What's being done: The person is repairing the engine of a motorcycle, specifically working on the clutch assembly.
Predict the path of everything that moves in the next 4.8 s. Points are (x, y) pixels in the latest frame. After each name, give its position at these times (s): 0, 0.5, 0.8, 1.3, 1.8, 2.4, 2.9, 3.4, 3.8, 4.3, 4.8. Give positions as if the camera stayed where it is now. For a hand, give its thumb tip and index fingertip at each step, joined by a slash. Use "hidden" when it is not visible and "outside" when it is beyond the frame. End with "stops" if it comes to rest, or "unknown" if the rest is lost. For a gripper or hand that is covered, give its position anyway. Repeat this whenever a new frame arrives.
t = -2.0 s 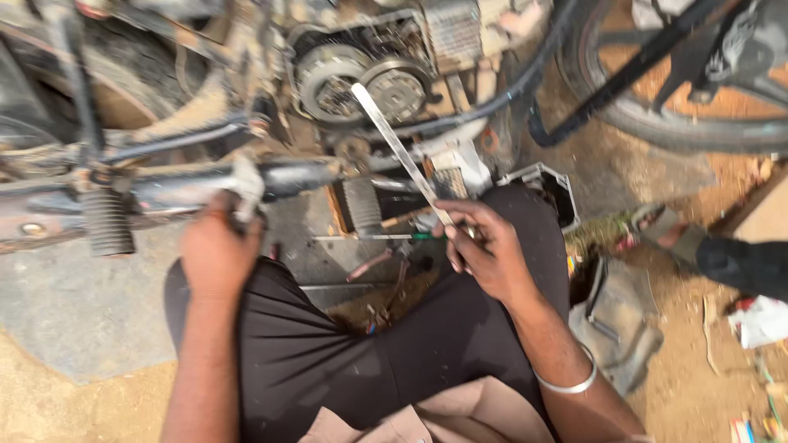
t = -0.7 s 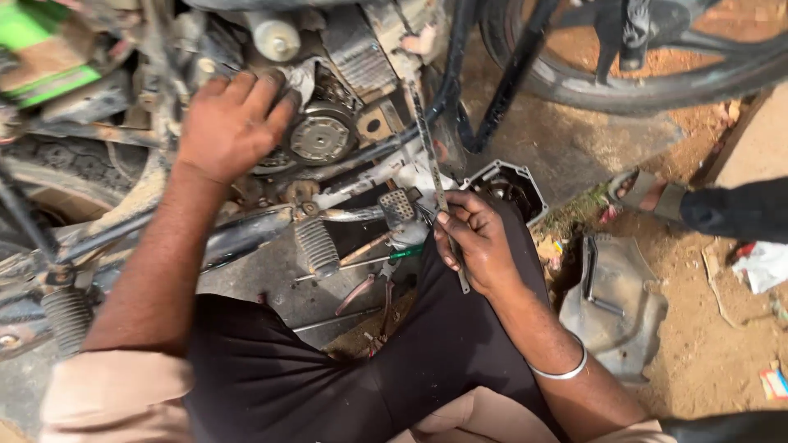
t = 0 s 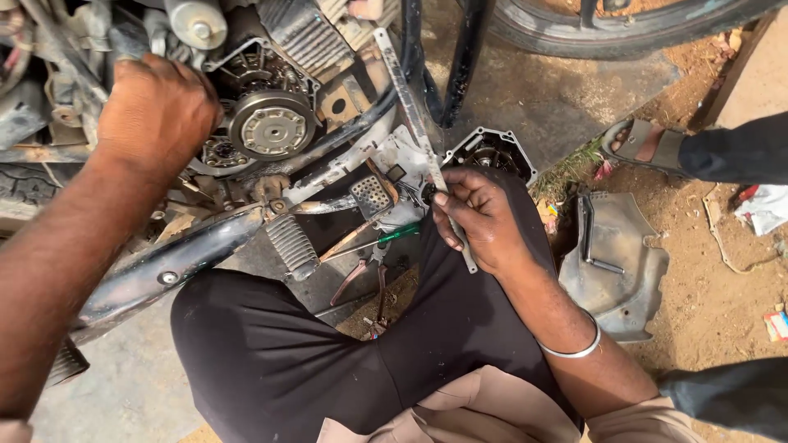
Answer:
metal hacksaw blade: (428, 154) (267, 235) (274, 249) (282, 262) (285, 257) (291, 256) (296, 255) (295, 256) (300, 258) (299, 260) (305, 256)
dirty grey rag: (300, 171) (302, 304) (317, 301) (356, 291) (263, 62) (311, 68) (326, 85) (271, 60) (306, 74) (272, 48) (338, 115)
left hand: (178, 114)/(175, 95) (292, 274)/(282, 234) (284, 247)/(309, 263) (274, 255)/(303, 247) (296, 258)/(320, 268) (303, 263)/(322, 259) (306, 261)/(327, 257) (306, 263)/(323, 263) (307, 265)/(323, 273) (306, 265)/(321, 274) (312, 258)/(326, 265)
right hand: (443, 198)/(434, 185) (352, 265)/(334, 249) (358, 273)/(350, 273) (362, 279)/(337, 254) (278, 59)/(256, 36) (337, 104)/(330, 96) (330, 91)/(331, 75) (300, 74)/(271, 54) (346, 90)/(338, 79) (263, 70)/(230, 36) (335, 94)/(325, 73)

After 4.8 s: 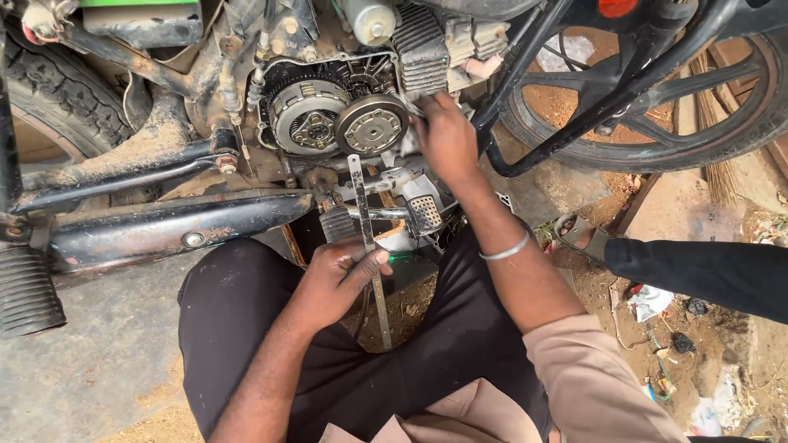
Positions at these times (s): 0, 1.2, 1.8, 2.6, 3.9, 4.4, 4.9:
metal hacksaw blade: (371, 252) (440, 183) (448, 175) (446, 172) stops
dirty grey rag: (411, 133) hidden (459, 191) (458, 187) (459, 190) stops
left hand: (384, 256)/(383, 268) (445, 165)/(450, 187) (450, 163)/(457, 181) (456, 169)/(460, 182) stops
right hand: (417, 114)/(417, 93) (432, 141)/(427, 122) (435, 133)/(430, 119) (438, 133)/(433, 116) (437, 134)/(434, 115) stops

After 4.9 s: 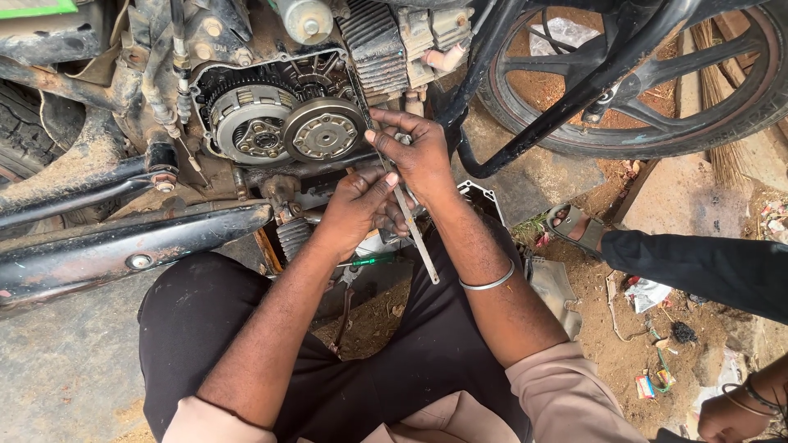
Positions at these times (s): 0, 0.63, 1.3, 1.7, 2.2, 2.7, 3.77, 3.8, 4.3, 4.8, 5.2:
metal hacksaw blade: (389, 170) (384, 172) (390, 176) (320, 229) (253, 218) (240, 218) (229, 227) (227, 224) (255, 225) (244, 223) (243, 220)
dirty grey rag: (409, 194) hidden hidden (392, 130) (203, 75) (318, 58) (348, 129) (348, 128) (310, 56) (321, 67) (333, 89)
left hand: (391, 174)/(402, 185) (387, 178)/(399, 186) (391, 185)/(403, 192) (327, 261)/(335, 256) (267, 241)/(279, 234) (250, 244)/(266, 242) (243, 250)/(254, 246) (243, 251)/(254, 247) (264, 255)/(276, 248) (264, 252)/(273, 247) (261, 246)/(267, 242)
right hand: (369, 139)/(370, 112) (363, 140)/(365, 112) (376, 144)/(373, 121) (431, 113)/(436, 66) (255, 92)/(220, 82) (352, 83)/(342, 69) (357, 114)/(365, 106) (357, 110)/(367, 100) (312, 98)/(294, 62) (322, 95)/(322, 83) (326, 93)/(336, 76)

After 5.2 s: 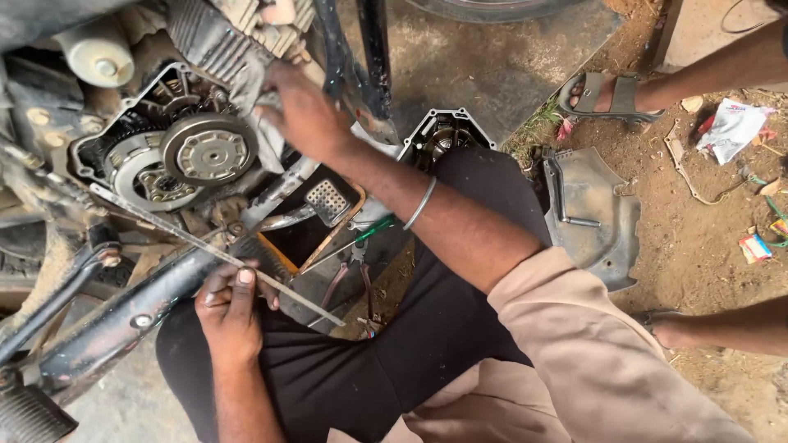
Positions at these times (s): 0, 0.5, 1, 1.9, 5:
metal hacksaw blade: (219, 253) (216, 251) (215, 245) (170, 245) (150, 261)
dirty grey rag: (256, 98) (260, 153) (260, 163) (263, 157) (282, 91)
left hand: (244, 270)/(251, 264) (242, 268)/(250, 262) (245, 258)/(252, 252) (215, 269)/(220, 258) (182, 276)/(193, 271)
right hand: (252, 105)/(253, 85) (266, 129)/(257, 130) (247, 124)/(246, 108) (276, 162)/(273, 132) (299, 68)/(306, 48)

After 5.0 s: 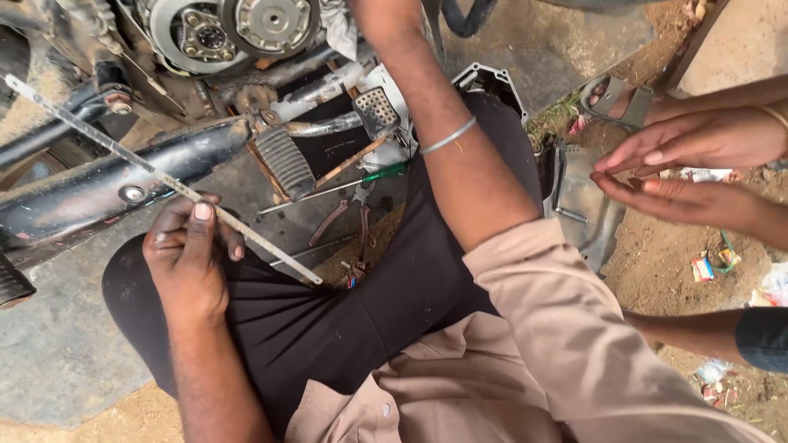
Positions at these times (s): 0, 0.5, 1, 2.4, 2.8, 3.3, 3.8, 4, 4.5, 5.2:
metal hacksaw blade: (167, 181) (178, 181) (212, 166) (203, 174) (191, 168) (208, 175) (190, 179) (186, 166) (211, 185) (222, 113)
dirty grey rag: (340, 27) (332, 22) (317, 81) (310, 82) outside (319, 12) (47, 156) outside stops
left hand: (201, 205)/(212, 203) (208, 207)/(218, 204) (234, 189)/(245, 188) (228, 195)/(238, 192) (220, 193)/(231, 190) (224, 193)/(235, 188) (227, 201)/(234, 200) (218, 197)/(225, 195) (103, 219)/(125, 203) (143, 210)/(152, 199)
right hand: (366, 6)/outside (332, 9)/(337, 2) (335, 62)/(329, 52) (314, 55)/(318, 52) outside (340, 52)/(342, 34) (284, 127)/(281, 119) (256, 194)/(254, 198) (307, 151)/(305, 156) (370, 49)/(354, 12)

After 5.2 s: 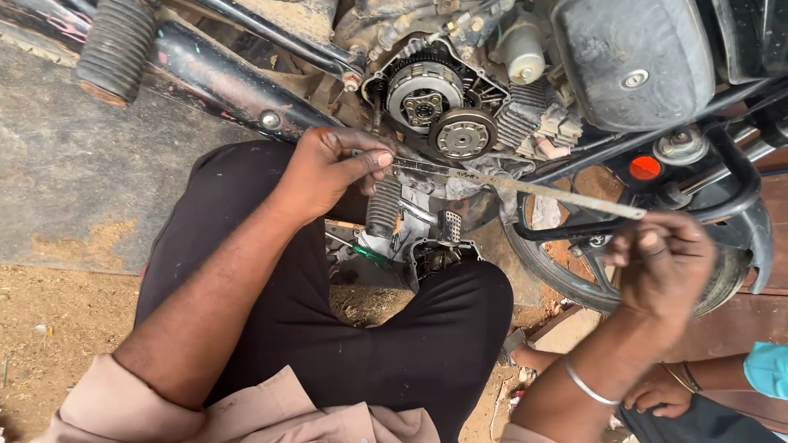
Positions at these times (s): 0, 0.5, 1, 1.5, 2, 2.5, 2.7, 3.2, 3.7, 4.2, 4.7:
metal hacksaw blade: (513, 185) (579, 164) (529, 138) (526, 142) (521, 140) (502, 132) (493, 135) (462, 140) (496, 130) (478, 137) (425, 148)
left hand: (389, 162)/(394, 160) (378, 148)/(378, 136) (375, 157)/(379, 145) stops
right hand: (613, 242)/(612, 220) (522, 132)/(519, 120) (504, 108)/(502, 93) (510, 113)/(508, 106) (507, 108)/(502, 100) (488, 103)/(486, 91) (475, 102)/(476, 89) (445, 101)/(444, 85) (479, 93)/(479, 81) (461, 95)/(460, 86) (425, 121)/(417, 90)

